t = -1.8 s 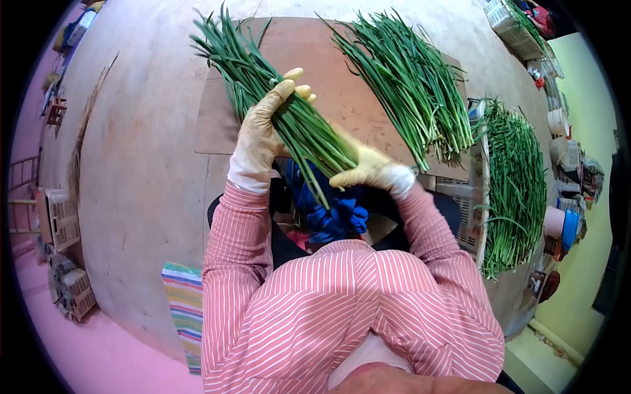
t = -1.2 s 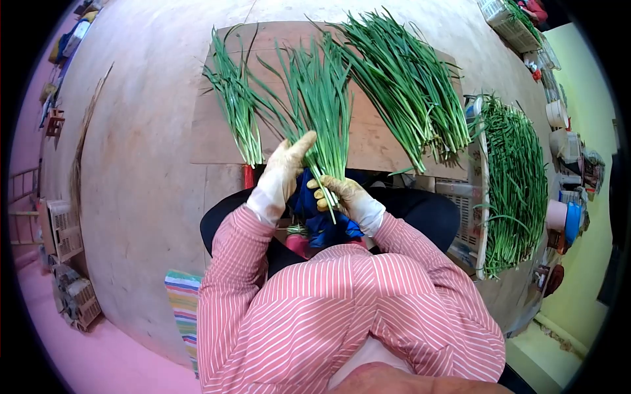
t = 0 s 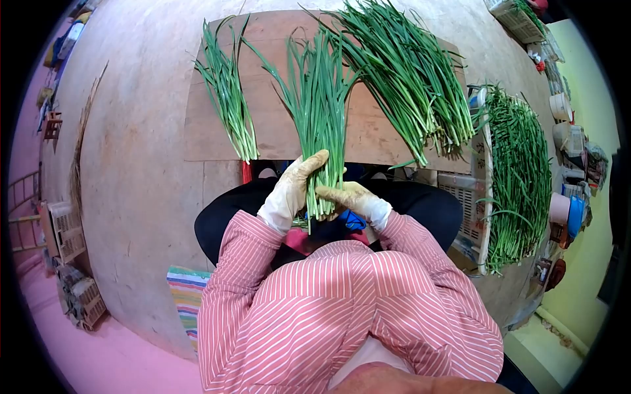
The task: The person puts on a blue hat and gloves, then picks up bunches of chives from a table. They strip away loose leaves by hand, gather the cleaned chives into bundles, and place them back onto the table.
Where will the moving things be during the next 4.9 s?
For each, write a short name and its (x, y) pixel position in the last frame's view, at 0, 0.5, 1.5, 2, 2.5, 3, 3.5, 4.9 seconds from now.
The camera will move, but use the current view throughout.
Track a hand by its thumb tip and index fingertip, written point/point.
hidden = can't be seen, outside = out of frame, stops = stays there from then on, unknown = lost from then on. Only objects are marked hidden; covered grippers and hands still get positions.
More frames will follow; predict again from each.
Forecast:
bunch of green chives: (320, 133) (320, 134) (323, 129) (339, 126) (348, 50) (277, 76) (284, 93) (207, 89)
left hand: (320, 155)/(332, 151) (309, 142)/(338, 146) (322, 153)/(338, 153) (347, 168)/(358, 171) (345, 130)/(344, 108) (317, 114)/(323, 92) (298, 101)/(310, 99) (227, 99)/(218, 94)
right hand: (320, 190)/(318, 202) (328, 181)/(311, 204) (357, 78)/(360, 76) (346, 136)/(335, 146) (310, 93)/(306, 65) (303, 130)/(310, 61) (303, 189)/(301, 175) (320, 202)/(324, 205)

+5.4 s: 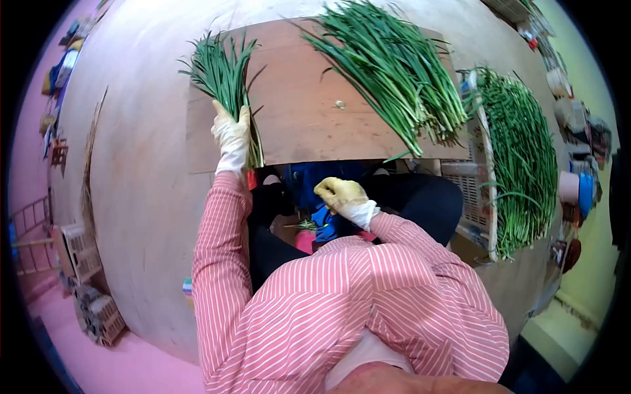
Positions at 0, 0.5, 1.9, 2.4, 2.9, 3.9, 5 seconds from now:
bunch of green chives: (232, 97) (250, 92) (247, 99) stops
right hand: (318, 189)/(319, 193) (361, 163)/(360, 156) (413, 314)/(407, 314) (412, 315)/(407, 314) (408, 313)/(403, 311) (409, 307)/(403, 303) (419, 301)/(413, 293)

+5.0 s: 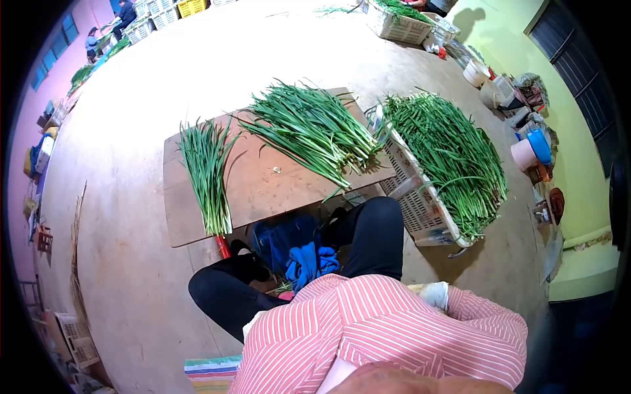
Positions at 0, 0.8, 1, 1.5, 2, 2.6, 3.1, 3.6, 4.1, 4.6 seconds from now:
a few chive stalks: hidden hidden hidden hidden hidden hidden (313, 157) (243, 181) (225, 169) (225, 170)
right hand: (393, 299)/(387, 297) (389, 309)/(384, 295) (387, 308)/(381, 295) (385, 302)/(380, 289) (379, 301)/(368, 289) (349, 227)/(345, 221) (337, 185)/(341, 185) (283, 209)/(283, 209) (296, 240)/(302, 241) (300, 206)/(303, 201)

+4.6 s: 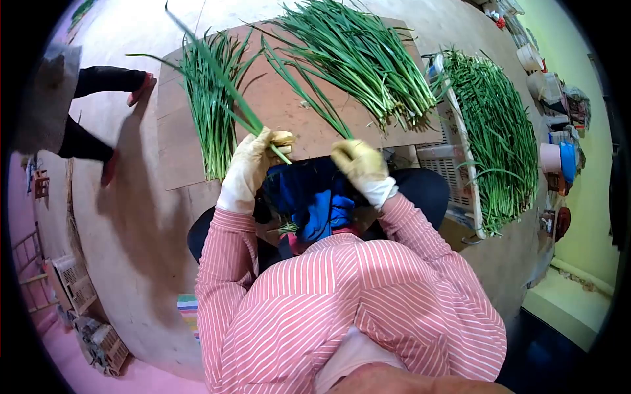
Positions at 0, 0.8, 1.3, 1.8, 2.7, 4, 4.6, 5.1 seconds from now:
a few chive stalks: (237, 101) (279, 110) (277, 113) (271, 118) (277, 119) (276, 120) (286, 122) (287, 120)
left hand: (269, 127)/(285, 135) (299, 143)/(306, 151) (301, 146)/(306, 155) (293, 143)/(303, 153) (305, 147)/(315, 157) (288, 132)/(314, 137) (305, 143)/(322, 148) (310, 146)/(319, 144)
right hand: (332, 160)/(337, 153) (305, 160)/(310, 160) (302, 175)/(303, 181) (312, 170)/(311, 178) (305, 178)/(303, 183) (304, 183)/(302, 196) (305, 172)/(316, 170) (309, 166)/(305, 177)

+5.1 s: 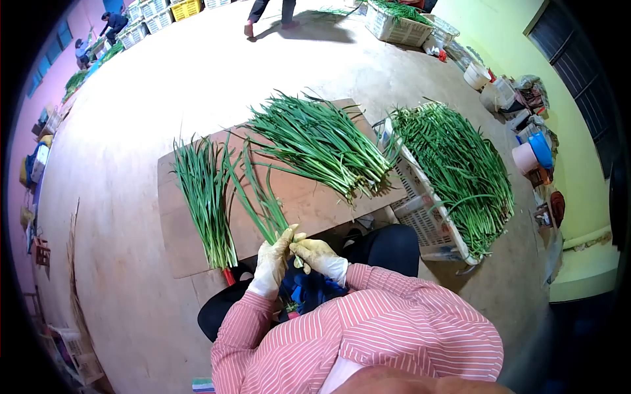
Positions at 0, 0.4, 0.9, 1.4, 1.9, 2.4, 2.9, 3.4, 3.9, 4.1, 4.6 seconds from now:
a few chive stalks: (268, 212) (253, 212) (256, 211) (263, 203) (272, 207) (268, 207) (267, 221) (165, 205) (199, 204) hidden hidden
left hand: (289, 230)/(296, 227) (278, 224)/(282, 224) (271, 225)/(286, 218) (276, 225)/(297, 225) (283, 228)/(317, 243) (288, 226)/(305, 234) (286, 237)/(290, 243) (187, 221)/(191, 225) (210, 215)/(193, 221) (217, 209)/(199, 215) (203, 214)/(184, 222)
right hand: (292, 247)/(291, 256) (310, 269)/(312, 279) (295, 248)/(295, 262) (280, 255)/(285, 265) (289, 258)/(290, 273) (295, 256)/(294, 265) (296, 274)/(306, 275) (300, 269)/(311, 271) (301, 264)/(311, 266) (303, 250)/(311, 252) (323, 188)/(338, 168)

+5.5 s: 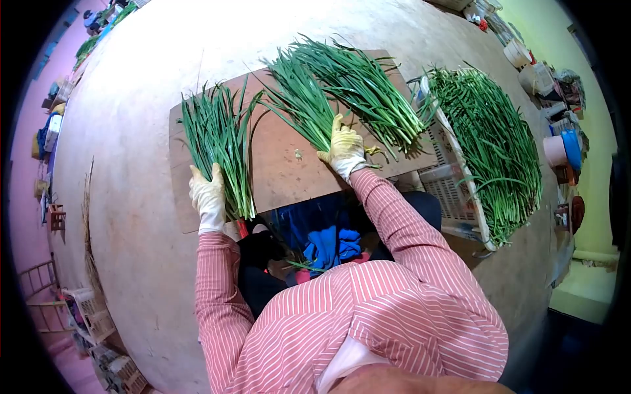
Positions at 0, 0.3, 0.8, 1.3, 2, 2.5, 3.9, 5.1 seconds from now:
bunch of green chives: (311, 113) (305, 120) (275, 172) (323, 180) (308, 142) (294, 151) (220, 228) (225, 278)
left hand: (218, 164)/(194, 168) (274, 170)/(267, 160) (297, 195)/(311, 187) (340, 227)/(345, 217) (320, 180)/(313, 161) (309, 178)/(306, 156) (253, 225)/(254, 203) (164, 284)/(183, 303)
right hand: (320, 155)/(342, 115) (325, 167)/(339, 131) (310, 234)/(311, 196) (312, 178)/(301, 169) (302, 181)/(288, 167) (284, 197)/(275, 176) (266, 270)/(247, 190) (332, 197)/(333, 176)

